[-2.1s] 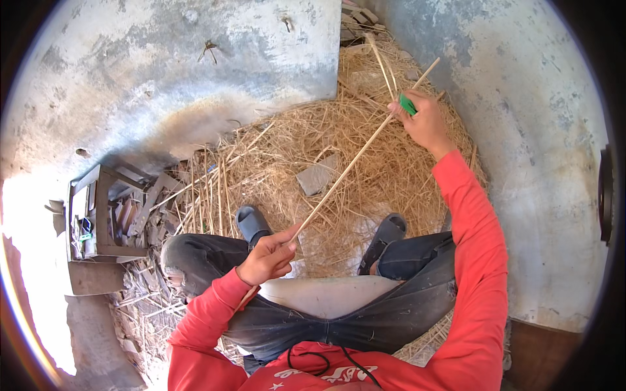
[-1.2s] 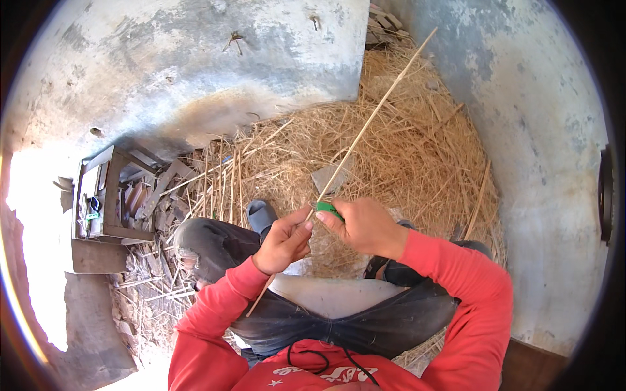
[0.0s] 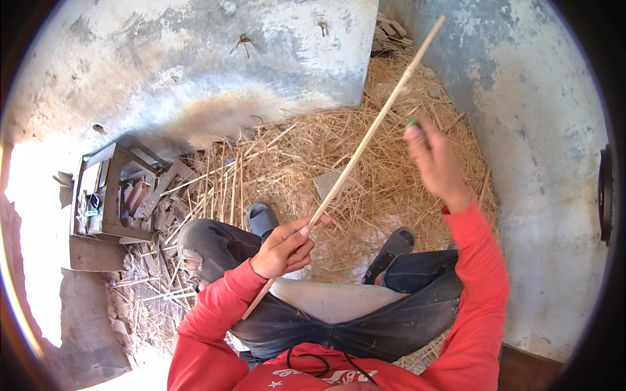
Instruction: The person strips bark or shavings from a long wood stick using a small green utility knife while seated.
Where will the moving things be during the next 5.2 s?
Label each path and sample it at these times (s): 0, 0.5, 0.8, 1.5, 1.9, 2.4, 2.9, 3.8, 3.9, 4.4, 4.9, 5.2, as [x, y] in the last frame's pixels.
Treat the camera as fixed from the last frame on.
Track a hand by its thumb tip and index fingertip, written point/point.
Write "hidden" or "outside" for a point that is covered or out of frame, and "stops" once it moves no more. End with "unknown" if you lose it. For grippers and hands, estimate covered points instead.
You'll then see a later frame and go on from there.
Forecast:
long thin wooden stick: [349, 168] [343, 170] [346, 176] [373, 193] [368, 179] [345, 170] [342, 174] [328, 161] [320, 169] [304, 264] [312, 279] [335, 269]
green utility knife: [416, 128] [340, 206] [334, 219] [398, 155] [434, 115] [365, 178] [335, 205] [400, 156] [381, 206] [372, 299] [383, 296] [413, 261]
left hand: [306, 227]/[328, 220] [315, 222]/[331, 215] [313, 231]/[328, 219] [307, 259]/[326, 248] [314, 243]/[329, 226] [320, 227]/[327, 201] [312, 235]/[320, 209] [307, 230]/[316, 208] [311, 235]/[320, 221] [308, 295]/[309, 293] [283, 323]/[297, 293] [294, 335]/[302, 306]
right hand: [407, 132]/[405, 136] [331, 208]/[344, 208] [327, 215]/[335, 213] [476, 105]/[471, 113] [423, 113]/[416, 119] [354, 181]/[361, 190] [341, 197]/[347, 197] [385, 160]/[398, 164] [368, 215]/[385, 206] [358, 311]/[379, 296] [380, 307]/[376, 294] [401, 272]/[408, 267]

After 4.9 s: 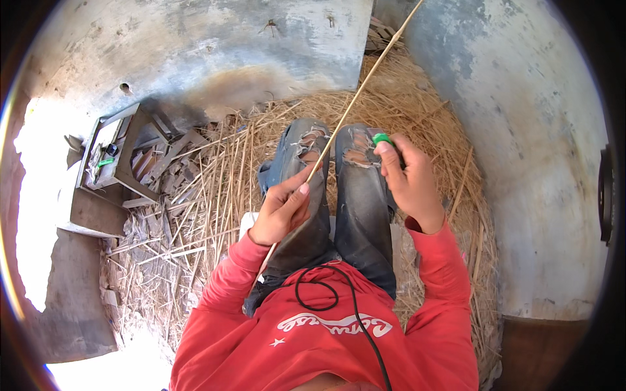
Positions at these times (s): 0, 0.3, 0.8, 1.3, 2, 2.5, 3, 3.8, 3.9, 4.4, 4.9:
long thin wooden stick: [331, 142] [346, 145] [353, 152] [346, 151] [335, 129] [331, 125] [329, 123] [320, 117] [323, 120] [283, 116] [357, 147]
green utility knife: [384, 143] [400, 117] [403, 94] [380, 104] [332, 150] hidden hidden [333, 154] [330, 166] [396, 116] [386, 133]
left hand: [305, 187]/[317, 165] [311, 215]/[319, 190] [313, 221]/[321, 192] [316, 213]/[324, 187] [313, 183]/[319, 158] [313, 174]/[324, 154] [308, 169]/[321, 152] [278, 158]/[307, 146] [276, 157]/[307, 147] [275, 148]/[289, 138] [318, 202]/[325, 186]
right hand: [384, 143]/[379, 153] [392, 115]/[399, 133] [398, 96]/[396, 108] [379, 105]/[386, 120] [337, 136]/[349, 145] [337, 127]/[347, 142] [332, 126]/[344, 137] [316, 161]/[322, 157] [319, 171]/[319, 168] [370, 140]/[374, 133] [365, 129]/[367, 139]

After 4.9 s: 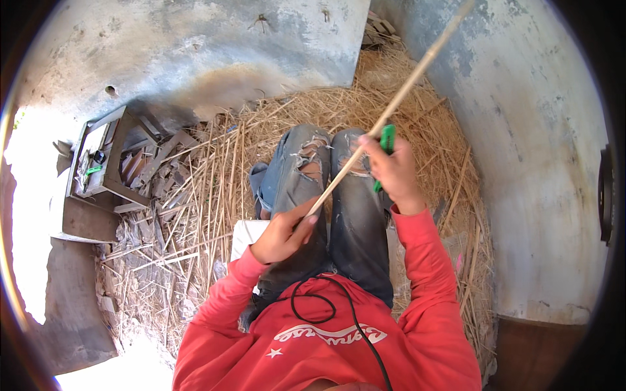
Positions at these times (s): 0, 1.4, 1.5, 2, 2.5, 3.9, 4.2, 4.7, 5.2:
long thin wooden stick: [354, 159] [368, 190] [371, 188] [369, 192] [374, 186] [382, 183] stops
green utility knife: [386, 145] [380, 197] [378, 199] [375, 205] [372, 203] [420, 171] [421, 168] [409, 176] [374, 202]
left hand: [313, 218]/[320, 199] [328, 225]/[325, 218] [333, 222]/[329, 217] [328, 219]/[326, 214] [343, 217]/[344, 208] [342, 218]/[344, 206] [340, 219]/[343, 206] [339, 218]/[343, 206] [344, 215]/[345, 204]
right hand: [363, 141]/[365, 150] [376, 201]/[380, 193] [374, 203]/[377, 195] [371, 208]/[373, 198] [369, 207]/[372, 199] [419, 172]/[423, 169] [418, 168]/[421, 166] [402, 180]/[406, 178] [371, 206]/[375, 201]

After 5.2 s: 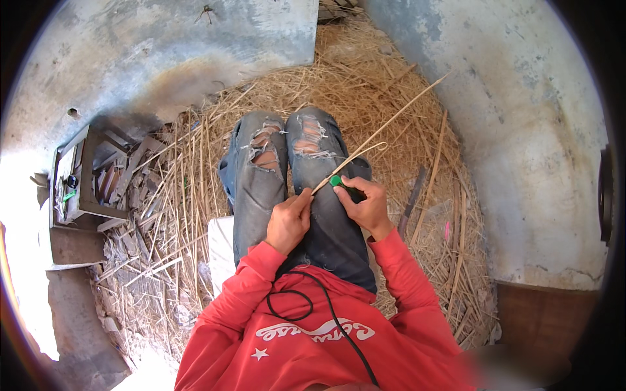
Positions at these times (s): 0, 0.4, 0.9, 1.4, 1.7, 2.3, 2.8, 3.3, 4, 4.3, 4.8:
green utility knife: [341, 184] [347, 190] [344, 189] [348, 193] [356, 190] [453, 203] [382, 154] [343, 178] [351, 184] [345, 180] [393, 159]
left hand: [311, 201]/[310, 190] [311, 202]/[311, 190] [309, 205]/[312, 191] [310, 206]/[311, 193] [313, 200]/[312, 195] [310, 195]/[312, 192] [299, 208]/[301, 207] [305, 206]/[306, 202] [311, 198]/[312, 197] [312, 200]/[312, 198] [311, 195]/[314, 201]
right hand: [338, 188]/[343, 181] [348, 186]/[347, 184] [331, 185]/[336, 179] [331, 189]/[330, 187] [333, 192]/[333, 196] [446, 192]/[437, 195] [377, 154]/[382, 149] [339, 182]/[342, 174] [336, 188]/[343, 172] [330, 180]/[333, 176] [369, 164]/[378, 155]

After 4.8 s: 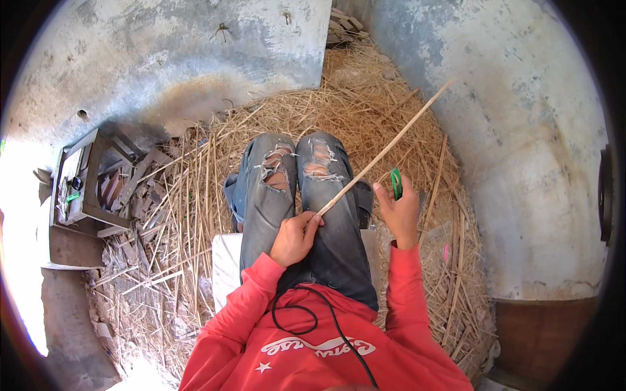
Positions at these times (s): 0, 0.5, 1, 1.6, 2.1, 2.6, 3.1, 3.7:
long thin wooden stick: [350, 185] [352, 184] [352, 182] [358, 158] [349, 142] [303, 129] [308, 210] [295, 221]
green utility knife: [396, 184] [368, 190] [354, 204] [366, 185] [359, 181] [340, 207] [341, 201] [341, 209]
left hand: [318, 217]/[321, 223] [319, 218]/[320, 224] [319, 216]/[321, 223] [322, 231]/[337, 213] [328, 233]/[334, 204] [296, 217]/[289, 193] [289, 236]/[290, 209] [290, 231]/[301, 224]
right hand: [374, 188]/[382, 180] [361, 195]/[367, 189] [351, 212]/[354, 205] [347, 182]/[341, 180] [336, 185]/[331, 168] [330, 214]/[326, 196] [336, 204]/[333, 187] [335, 212]/[344, 212]

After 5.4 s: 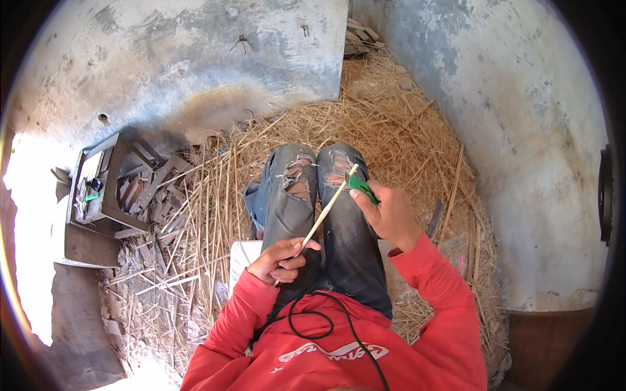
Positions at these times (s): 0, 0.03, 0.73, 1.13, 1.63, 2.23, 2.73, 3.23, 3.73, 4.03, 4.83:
long thin wooden stick: [304, 243] [305, 243] [306, 245] [312, 235] [310, 218] [310, 220] [307, 220] [307, 221] [307, 196] [320, 162] [345, 104]
green utility knife: [363, 190] [361, 190] [372, 180] [378, 177] [399, 156] [350, 183] [378, 152] [349, 151] [360, 116] [371, 86] [357, 97]
left hand: [298, 245]/[316, 248] [297, 246]/[315, 248] [298, 249]/[316, 252] [304, 242]/[321, 239] [289, 246]/[300, 250] [296, 241]/[308, 250] [287, 247]/[301, 254] [131, 252]/[124, 241] [41, 202]/[34, 194] [237, 173]/[239, 129] [328, 125]/[338, 120]
right hand: [346, 206]/[353, 202] [346, 206]/[354, 201] [347, 186]/[348, 182] [356, 176]/[355, 179] [396, 165]/[386, 172] [343, 198]/[356, 201] [369, 153]/[372, 162] [329, 158]/[326, 171] [342, 111]/[332, 128] [347, 81]/[339, 99] [338, 99]/[340, 105]

